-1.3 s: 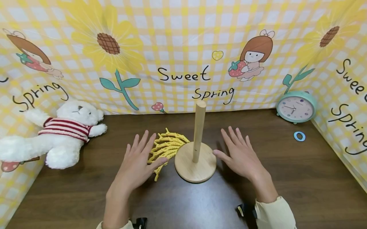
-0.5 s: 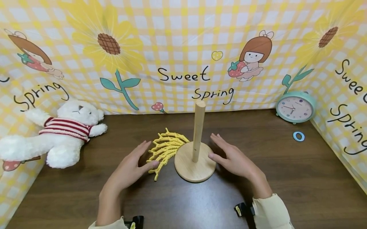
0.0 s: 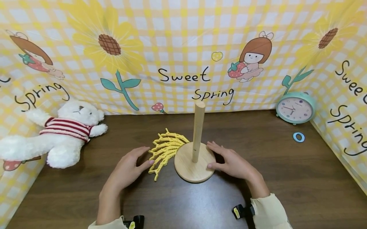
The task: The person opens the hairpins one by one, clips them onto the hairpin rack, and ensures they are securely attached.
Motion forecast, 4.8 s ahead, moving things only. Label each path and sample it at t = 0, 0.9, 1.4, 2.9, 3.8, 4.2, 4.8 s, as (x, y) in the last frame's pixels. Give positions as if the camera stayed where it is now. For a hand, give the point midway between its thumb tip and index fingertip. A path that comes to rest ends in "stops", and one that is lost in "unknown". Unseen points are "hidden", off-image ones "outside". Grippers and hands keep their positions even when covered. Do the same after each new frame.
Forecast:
yellow branch-shaped hairpin: (166, 148) (166, 148) (166, 148) (166, 147) (168, 142) stops
left hand: (147, 153) (146, 154) (145, 155) (148, 150) (148, 144) stops

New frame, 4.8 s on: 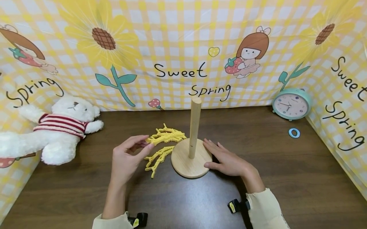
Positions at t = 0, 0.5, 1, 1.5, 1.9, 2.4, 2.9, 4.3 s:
yellow branch-shaped hairpin: (165, 137) (166, 133) (176, 142) (184, 143) (188, 144) stops
left hand: (145, 141) (144, 142) (156, 145) (163, 145) (166, 146) (169, 146) (169, 146) (151, 148)

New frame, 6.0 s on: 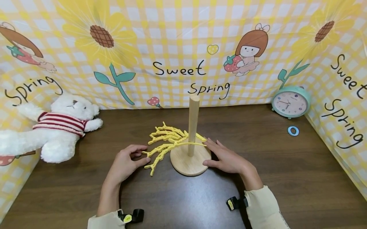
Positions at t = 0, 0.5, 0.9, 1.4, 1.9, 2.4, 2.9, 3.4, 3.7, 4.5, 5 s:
yellow branch-shaped hairpin: (159, 149) (159, 149) (159, 147) (157, 141) (155, 129) (160, 130) (167, 127) (180, 137) (186, 140) stops
left hand: (144, 152) (144, 154) (141, 150) (138, 142) (136, 134) (139, 135) (149, 140) (164, 141) (168, 141) stops

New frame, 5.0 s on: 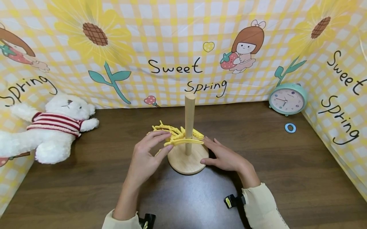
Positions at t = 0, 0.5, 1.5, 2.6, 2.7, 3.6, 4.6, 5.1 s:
yellow branch-shaped hairpin: (157, 156) (157, 156) (157, 156) (157, 152) (157, 151) (146, 126) (158, 123) (173, 131)
left hand: (166, 140) (154, 144) (146, 162) (144, 162) (143, 161) (128, 134) (141, 136) (155, 138)

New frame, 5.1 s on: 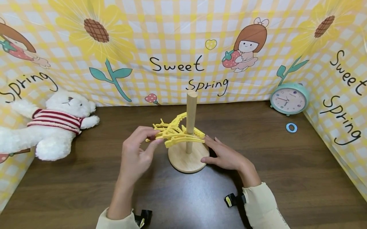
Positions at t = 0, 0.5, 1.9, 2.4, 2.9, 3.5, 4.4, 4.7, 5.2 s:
yellow branch-shaped hairpin: (174, 130) (182, 134) (185, 135) stops
left hand: (156, 136) (162, 137) (162, 135) (154, 136) (145, 135) (146, 134) (145, 136) (146, 134) (143, 130)

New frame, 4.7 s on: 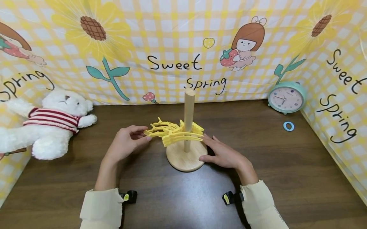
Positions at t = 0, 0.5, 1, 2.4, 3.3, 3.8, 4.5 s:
yellow branch-shaped hairpin: (159, 131) (157, 128) (157, 118) (174, 125) (183, 129) stops
left hand: (144, 133) (141, 129) (141, 127) (153, 131) (165, 131) (164, 131) (159, 127)

